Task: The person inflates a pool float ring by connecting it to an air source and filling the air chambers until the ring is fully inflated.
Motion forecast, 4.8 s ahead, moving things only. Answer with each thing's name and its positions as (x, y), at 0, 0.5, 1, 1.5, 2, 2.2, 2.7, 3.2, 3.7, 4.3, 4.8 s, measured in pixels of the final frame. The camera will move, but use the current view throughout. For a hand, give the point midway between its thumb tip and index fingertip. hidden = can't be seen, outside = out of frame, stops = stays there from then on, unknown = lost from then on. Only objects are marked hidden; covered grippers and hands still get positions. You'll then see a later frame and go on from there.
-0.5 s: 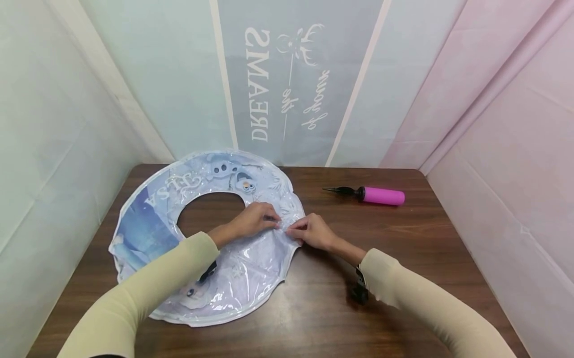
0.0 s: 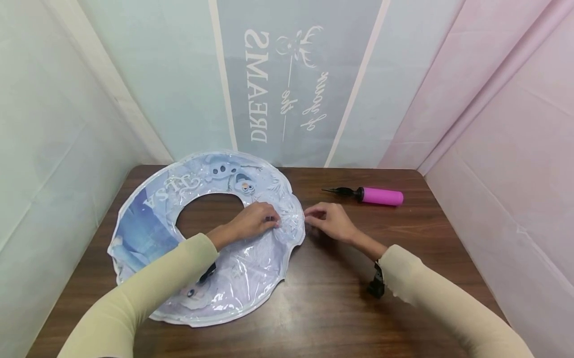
magenta hand pump with black nozzle: (370, 195) (370, 195) (369, 194) (367, 196) (354, 198) (348, 203) (341, 210) (335, 212) (329, 214) (323, 213) (322, 215)
right hand: (310, 218) (342, 195) (371, 193) (369, 196) (356, 199) (350, 204) (344, 212) (338, 215) (333, 217) (328, 218) (327, 221)

